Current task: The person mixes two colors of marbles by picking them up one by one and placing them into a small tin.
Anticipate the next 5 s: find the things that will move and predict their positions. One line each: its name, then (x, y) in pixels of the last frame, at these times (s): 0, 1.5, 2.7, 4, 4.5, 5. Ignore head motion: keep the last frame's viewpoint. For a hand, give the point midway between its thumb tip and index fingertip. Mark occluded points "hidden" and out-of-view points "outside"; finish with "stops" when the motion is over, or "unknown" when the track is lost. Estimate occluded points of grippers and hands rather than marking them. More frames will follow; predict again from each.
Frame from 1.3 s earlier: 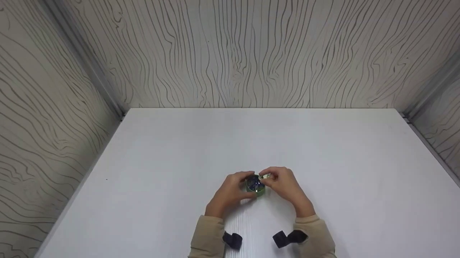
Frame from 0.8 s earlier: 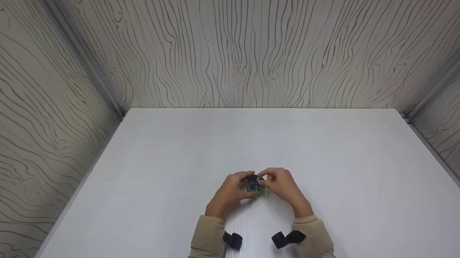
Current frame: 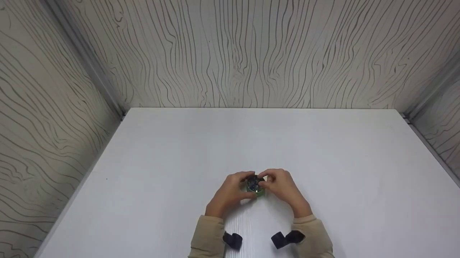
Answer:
right hand: (264, 186) (276, 182) stops

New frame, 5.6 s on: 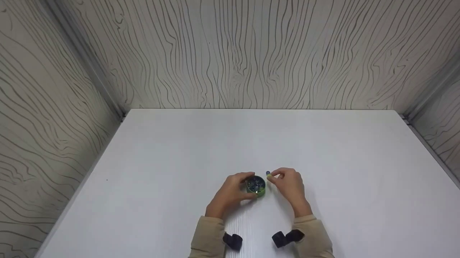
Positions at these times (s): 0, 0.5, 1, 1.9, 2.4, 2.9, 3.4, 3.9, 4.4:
yellow-green marble: (270, 177) (268, 176) (266, 175) (261, 177) (259, 178) (257, 179) (255, 180) (254, 181) hidden
right hand: (275, 183) (273, 182) (271, 182) (267, 184) (265, 185) (263, 186) stops

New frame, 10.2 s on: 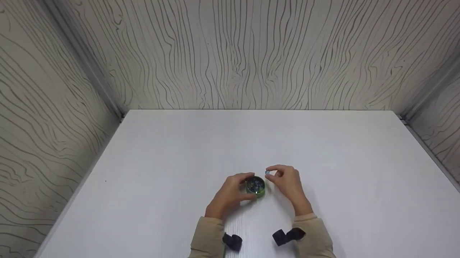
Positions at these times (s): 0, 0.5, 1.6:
blue marble: (267, 173) (264, 178) (256, 183)
right hand: (271, 180) (268, 185) (260, 190)

